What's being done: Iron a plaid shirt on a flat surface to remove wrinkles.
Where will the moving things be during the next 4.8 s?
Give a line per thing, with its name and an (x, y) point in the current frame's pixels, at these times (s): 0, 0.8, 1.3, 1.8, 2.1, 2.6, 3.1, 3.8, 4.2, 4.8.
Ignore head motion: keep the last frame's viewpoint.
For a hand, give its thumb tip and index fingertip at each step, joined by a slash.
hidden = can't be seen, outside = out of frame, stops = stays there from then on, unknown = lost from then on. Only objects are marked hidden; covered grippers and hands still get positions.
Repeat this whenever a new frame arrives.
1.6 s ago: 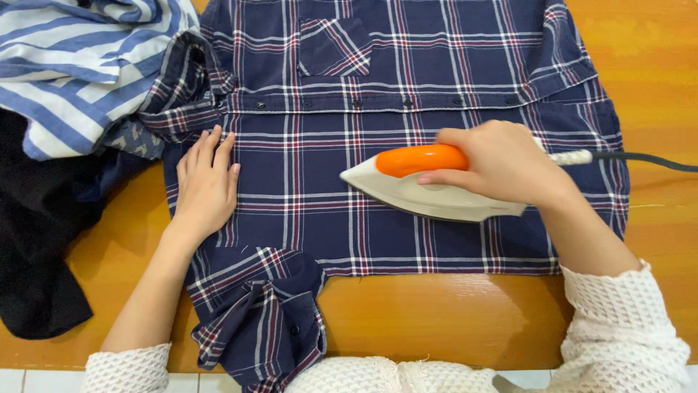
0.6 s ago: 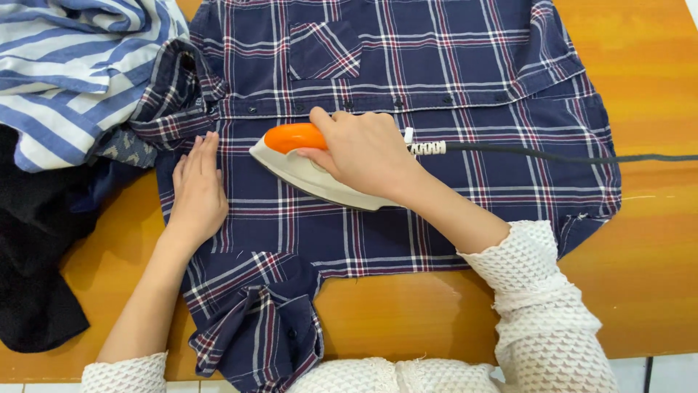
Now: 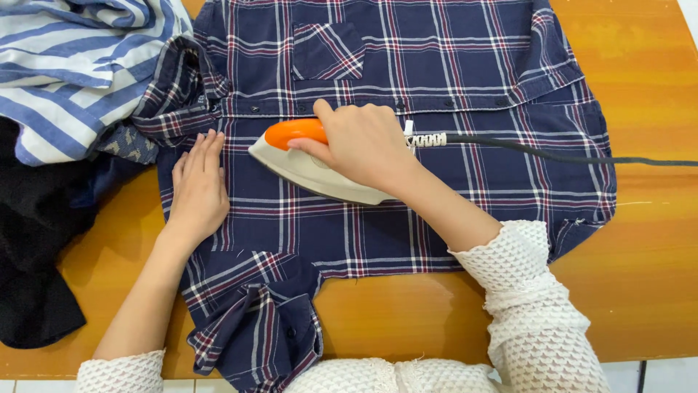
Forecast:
white iron with orange handle: (327, 159) (396, 195) (480, 214) (565, 176) (569, 185) (568, 191) (559, 175) (519, 194) (486, 159) (446, 155)
left hand: (219, 169)/(222, 137) (239, 170)/(231, 142) stops
right hand: (294, 152)/(321, 124) (378, 195)/(398, 174) (478, 214)/(516, 203) (562, 152)/(596, 172) (568, 163)/(603, 172) (573, 180)/(601, 176) (562, 165)/(589, 151) (526, 199)/(549, 179) (475, 149)/(514, 138) (439, 152)/(456, 127)

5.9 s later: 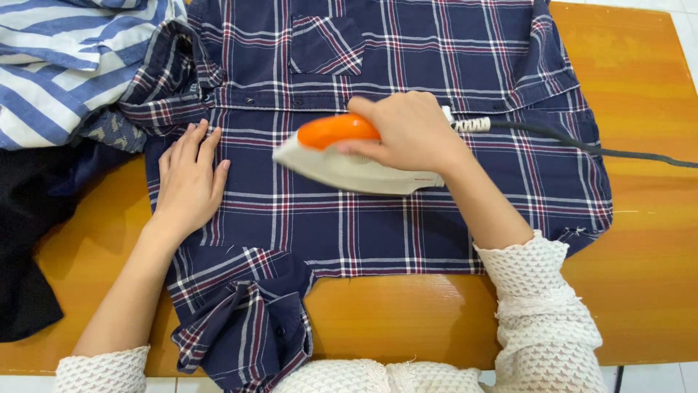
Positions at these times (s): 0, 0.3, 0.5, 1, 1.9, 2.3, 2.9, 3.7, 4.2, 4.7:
white iron with orange handle: (360, 155) (342, 152) (335, 147) (319, 137) (324, 151) (327, 160) (328, 172) (372, 157) (448, 166) (507, 161)
right hand: (343, 155)/(352, 121) (323, 148)/(342, 116) (316, 144)/(329, 112) (293, 132)/(313, 101) (308, 155)/(315, 115) (311, 170)/(309, 131) (315, 182)/(310, 146) (352, 151)/(370, 125) (435, 153)/(467, 151) (498, 141)/(528, 152)

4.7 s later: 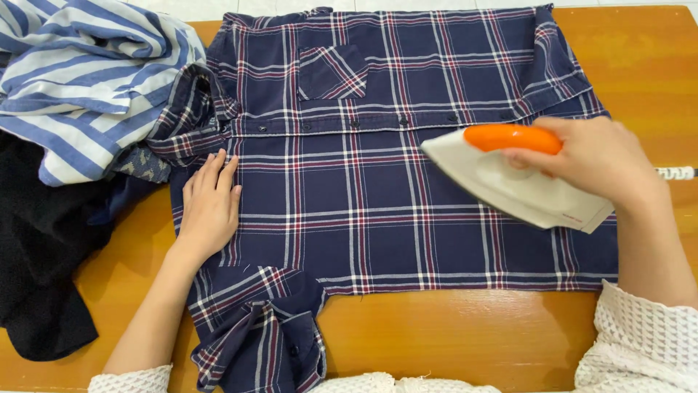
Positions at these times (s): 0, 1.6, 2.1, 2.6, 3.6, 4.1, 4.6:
white iron with orange handle: (518, 171) hidden hidden outside stops
left hand: (236, 187)/(234, 159) (237, 185)/(235, 158) (241, 185)/(239, 156) (241, 183)/(239, 153) (253, 136)/(243, 102) (254, 138)/(251, 111) (255, 137)/(254, 114)

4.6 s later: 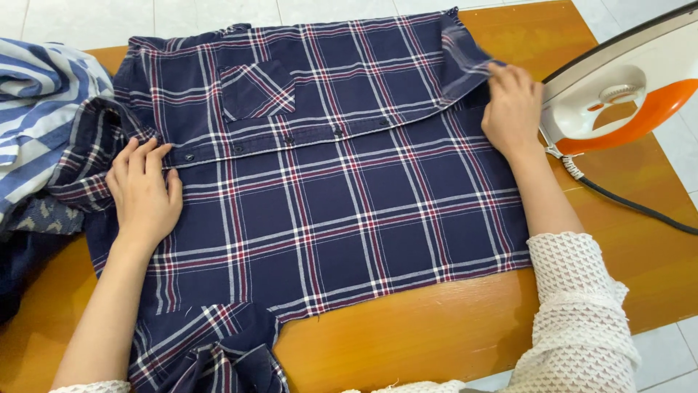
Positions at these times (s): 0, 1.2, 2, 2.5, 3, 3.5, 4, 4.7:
white iron with orange handle: (622, 96) (622, 96) (622, 96) (560, 111) (494, 127) (394, 166) (394, 161) (375, 144)
navy plaid shirt: (316, 151) (321, 170) (323, 218) stops
left hand: (171, 172)/(166, 149) (192, 201)/(166, 167) (194, 199)/(166, 203) (214, 160)/(192, 130) (222, 167)/(199, 130) (212, 163)/(198, 131) (209, 163)/(194, 133) (214, 166)/(205, 136)
right hand: (496, 98)/(491, 75) (453, 145)/(464, 117) (559, 114)/(578, 107) unknown

